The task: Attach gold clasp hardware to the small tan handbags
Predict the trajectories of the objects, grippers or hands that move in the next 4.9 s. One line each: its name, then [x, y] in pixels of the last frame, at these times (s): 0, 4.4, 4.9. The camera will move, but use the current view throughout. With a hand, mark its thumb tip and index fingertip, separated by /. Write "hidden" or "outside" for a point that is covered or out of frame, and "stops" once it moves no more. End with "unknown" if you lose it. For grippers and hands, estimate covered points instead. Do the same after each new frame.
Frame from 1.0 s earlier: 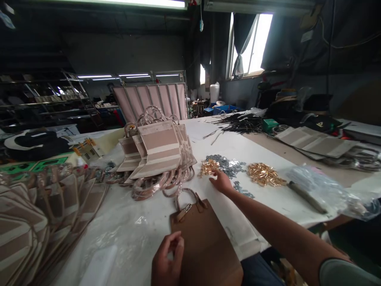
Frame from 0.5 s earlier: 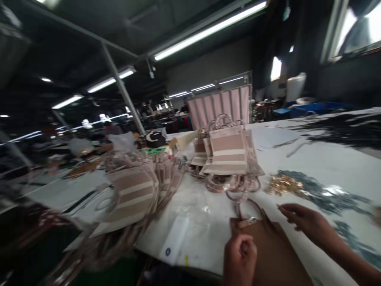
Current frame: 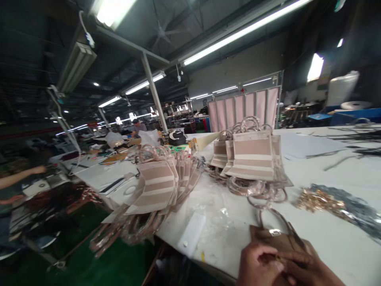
left hand: [280, 264]/[276, 252] [298, 283]/[283, 262] [298, 281]/[281, 259]

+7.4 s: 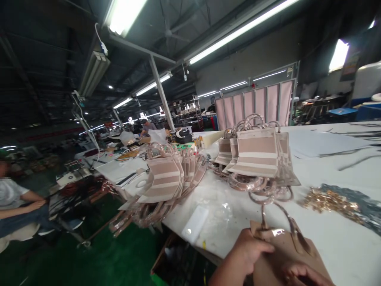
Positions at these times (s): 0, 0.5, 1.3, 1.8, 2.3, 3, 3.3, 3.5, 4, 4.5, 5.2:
small tan handbag: [286, 258] [269, 245] [296, 282] [293, 277] [294, 280] [295, 284] [294, 282] [295, 285] outside stops
gold turn-lock clasp: hidden hidden [301, 233] [293, 232] [286, 228] [285, 232] [284, 231] [286, 234] [289, 237] stops
left hand: [278, 254]/[277, 235] [281, 248]/[278, 232] [261, 220]/[266, 216] [262, 220]/[268, 217] [262, 221]/[267, 217] [265, 223]/[272, 223] [265, 222]/[272, 222] [266, 224]/[273, 223] [269, 227]/[273, 227] stops

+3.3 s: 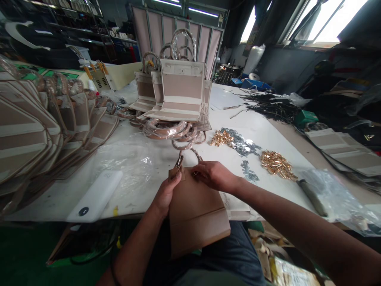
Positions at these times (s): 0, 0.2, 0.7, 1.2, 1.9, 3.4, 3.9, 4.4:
small tan handbag: [198, 209] [198, 211] [200, 213] [200, 213] [200, 211] [202, 199] [205, 212] [200, 217]
gold strap bracket: hidden hidden hidden hidden hidden [271, 165] [201, 176] [188, 187]
left hand: [181, 173]/[187, 169] [182, 174]/[188, 170] [184, 176]/[188, 174] [185, 176]/[189, 173] [184, 175]/[189, 173] [186, 167]/[187, 169] [178, 171]/[183, 176] [174, 175]/[178, 181]
right hand: [197, 175]/[193, 174] [198, 177]/[196, 179] [199, 180]/[196, 181] [200, 182]/[198, 179] [196, 180]/[196, 182] [272, 168]/[268, 168] [205, 179]/[202, 173] [187, 193]/[183, 183]

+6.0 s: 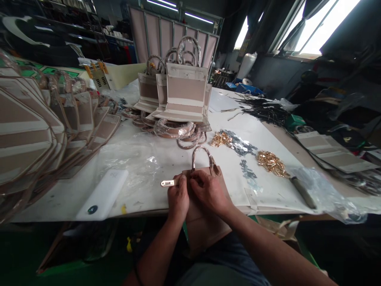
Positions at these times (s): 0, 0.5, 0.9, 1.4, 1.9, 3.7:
small tan handbag: [205, 214] [206, 216] [209, 214] [210, 198] [210, 193] [190, 204]
gold turn-lock clasp: hidden hidden hidden [209, 172] [207, 170] [194, 195]
gold strap bracket: [191, 177] [193, 177] [193, 176] [195, 175] [194, 172] [182, 209]
left hand: [184, 175]/[189, 176] [186, 176]/[190, 175] [186, 175]/[189, 174] [185, 173]/[183, 172] [191, 168]/[187, 168] [144, 185]/[172, 192]
right hand: [193, 180]/[190, 179] [193, 180]/[191, 175] [193, 179]/[190, 176] [208, 183]/[206, 179] [261, 161]/[261, 161] [200, 181]/[197, 182]

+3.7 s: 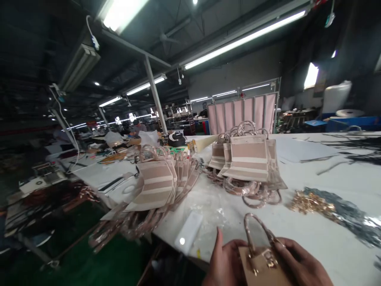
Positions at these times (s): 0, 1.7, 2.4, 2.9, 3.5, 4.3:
small tan handbag: [265, 270] outside outside outside outside outside
gold turn-lock clasp: [270, 261] [264, 266] [268, 268] stops
gold strap bracket: [255, 272] outside outside [253, 283] [252, 284] outside
gold strap bracket: hidden [273, 242] [283, 254] stops
right hand: [275, 244]/[273, 247] [277, 247]/[273, 246] [291, 261]/[283, 255] [291, 258]/[284, 253] [289, 257]/[283, 252] [289, 260]/[278, 249]

